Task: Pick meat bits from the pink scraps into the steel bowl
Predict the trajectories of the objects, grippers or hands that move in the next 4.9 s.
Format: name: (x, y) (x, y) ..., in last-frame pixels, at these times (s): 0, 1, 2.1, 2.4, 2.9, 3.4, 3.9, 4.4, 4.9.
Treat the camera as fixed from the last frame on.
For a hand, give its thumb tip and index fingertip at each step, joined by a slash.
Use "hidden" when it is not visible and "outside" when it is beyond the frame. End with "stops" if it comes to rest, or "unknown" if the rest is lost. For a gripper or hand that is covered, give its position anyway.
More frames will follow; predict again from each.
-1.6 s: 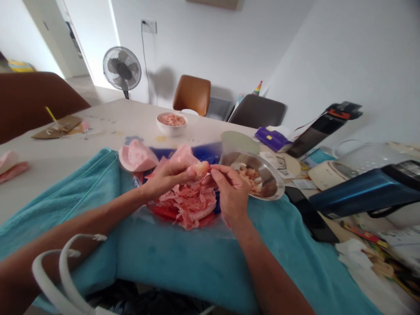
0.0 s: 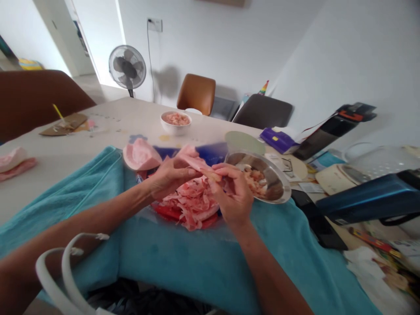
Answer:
pink fleshy segment with membrane: (200, 166) (198, 176) (198, 174) (197, 176) (194, 174) (192, 172) (194, 174) (203, 183) (195, 189)
left hand: (198, 172)/(202, 159) (198, 176)/(205, 157) (203, 186)/(207, 167) (202, 184)/(205, 165) (193, 175)/(198, 165) (198, 183)/(205, 171) (195, 184)/(204, 176) (204, 185)/(200, 182) (195, 184)/(197, 183)
right hand: (211, 181)/(214, 175) (205, 181)/(200, 181) (206, 186)/(205, 192) (211, 182)/(209, 185) (216, 177)/(214, 181) (203, 180)/(201, 176) (203, 186)/(196, 187) (207, 183)/(204, 188) (204, 184)/(206, 187)

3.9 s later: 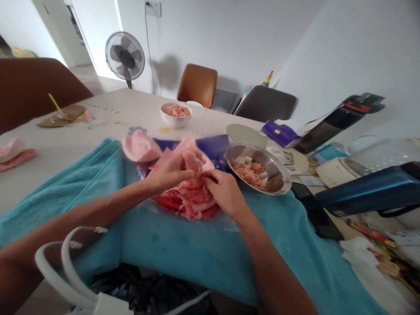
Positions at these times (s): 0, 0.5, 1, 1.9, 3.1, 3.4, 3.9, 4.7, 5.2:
pink fleshy segment with membrane: (194, 164) (203, 174) (196, 179) (198, 177) (189, 174) (191, 172) (187, 168) (193, 168) (195, 169)
left hand: (196, 174)/(204, 166) (204, 175)/(200, 173) (195, 174)/(197, 173) (197, 179)/(195, 174) unknown
right hand: (204, 177)/(196, 178) (207, 173)/(204, 178) (204, 174)/(206, 177) (202, 179)/(199, 184) (215, 162)/(211, 171) (210, 167)/(206, 167) (208, 169)/(201, 169) (195, 175)/(199, 159) (207, 171)/(202, 166)

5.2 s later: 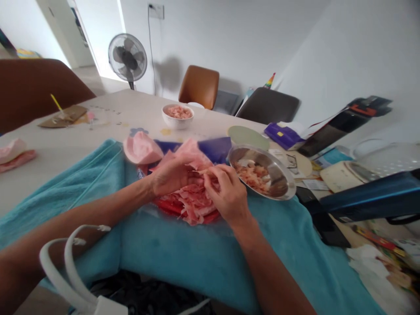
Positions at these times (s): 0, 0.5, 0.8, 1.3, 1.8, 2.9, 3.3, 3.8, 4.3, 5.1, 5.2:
pink fleshy segment with membrane: (197, 172) (193, 180) (192, 179) (194, 179) (197, 177) (196, 183) (195, 182) (200, 180) (205, 177) (200, 174) (197, 174)
left hand: (196, 156)/(201, 161) (204, 175)/(202, 178) (204, 170)/(200, 173) (206, 171)/(201, 174) (206, 171)/(202, 174) (205, 173)/(202, 182) (206, 173)/(203, 181) (205, 172)/(201, 178) (207, 176)/(202, 177) (204, 170)/(204, 174) (202, 168)/(201, 174)
right hand: (210, 175)/(205, 170) (208, 175)/(204, 170) (209, 174)/(205, 165) (207, 176)/(200, 168) (221, 165)/(219, 166) (204, 176)/(202, 171) (212, 168)/(208, 171) (214, 164)/(212, 174) (215, 163)/(215, 171) (207, 177)/(206, 171) (207, 178)/(207, 172)

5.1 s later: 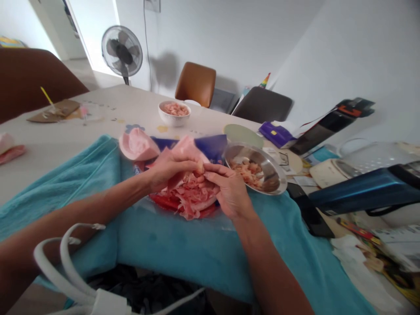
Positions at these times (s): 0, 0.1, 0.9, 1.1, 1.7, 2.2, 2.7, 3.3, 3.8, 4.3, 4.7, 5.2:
pink fleshy segment with membrane: (197, 170) (194, 169) (181, 173) (182, 174) (184, 177) (196, 174) (201, 171) (200, 179) (200, 176) (198, 174) (183, 178) hidden
small pale pink flesh bit: hidden hidden hidden hidden hidden hidden hidden hidden hidden hidden (209, 178) (249, 167)
left hand: (201, 165)/(200, 169) (199, 164)/(198, 170) (192, 162)/(193, 167) (196, 162)/(196, 170) (200, 160)/(193, 178) (199, 172)/(208, 164) (204, 175)/(205, 171) (201, 183)/(202, 177) (200, 179)/(202, 176) (194, 174)/(199, 175) (200, 169)/(195, 175) (221, 150)/(218, 153)
right hand: (204, 173)/(203, 166) (204, 173)/(203, 168) (261, 158)/(267, 143) (252, 151)/(247, 147) (201, 173)/(197, 168) (210, 168)/(212, 167) (205, 173)/(208, 169) (204, 181)/(204, 178) (205, 177)/(203, 174) (203, 179)/(200, 175) (207, 179)/(205, 177) (252, 167)/(249, 166)

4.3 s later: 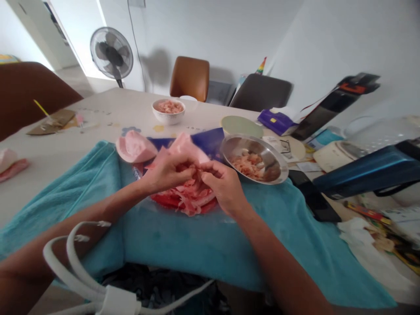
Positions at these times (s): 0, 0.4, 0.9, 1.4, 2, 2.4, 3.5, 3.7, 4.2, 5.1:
pink fleshy segment with membrane: (195, 170) (180, 176) hidden hidden hidden hidden hidden (211, 169) (205, 170) (205, 172)
small pale pink flesh bit: hidden (205, 174) (245, 159) (266, 154) (232, 174) (228, 175) (221, 171) (216, 169) hidden hidden
left hand: (191, 171)/(196, 171) (196, 165)/(192, 172) (216, 144)/(213, 148) (235, 156)/(231, 159) (182, 182)/(183, 187) (185, 173)/(187, 178) (225, 147)/(222, 154) (217, 169)/(214, 168) (213, 171)/(208, 170) (212, 175)/(210, 173)
right hand: (200, 175)/(196, 171) (204, 174)/(202, 172) (248, 158)/(245, 158) (269, 154)/(266, 154) (231, 173)/(228, 170) (229, 174)/(227, 170) (223, 171)/(220, 166) (220, 171)/(218, 164) (228, 165)/(229, 162) (217, 169)/(208, 166)

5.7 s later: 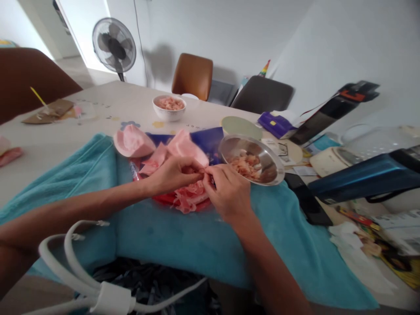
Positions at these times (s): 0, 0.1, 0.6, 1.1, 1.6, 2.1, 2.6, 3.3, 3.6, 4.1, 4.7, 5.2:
pink fleshy segment with membrane: (199, 172) (199, 173) (200, 181) (201, 178) (198, 175) (198, 171) (196, 178) (180, 181) (182, 177) (183, 170) (183, 163) (174, 162)
left hand: (203, 176)/(203, 175) (203, 178)/(204, 176) (205, 182)/(205, 177) (206, 177)/(205, 173) (205, 175)/(204, 172) (206, 175)/(205, 171) (207, 178)/(206, 172) (203, 168)/(204, 174) (208, 166)/(204, 170) (253, 153)/(255, 152) (188, 161)/(197, 155) (177, 161)/(181, 155)
right hand: (209, 173)/(202, 177) (210, 173)/(204, 178) (210, 179)/(211, 181) (213, 174)/(216, 182) (209, 172)/(207, 171) (206, 173)/(205, 169) (205, 175)/(207, 178) (219, 171)/(217, 172) (228, 172)/(225, 173) (261, 154)/(260, 148) (254, 152)/(246, 160) (185, 157)/(187, 158)

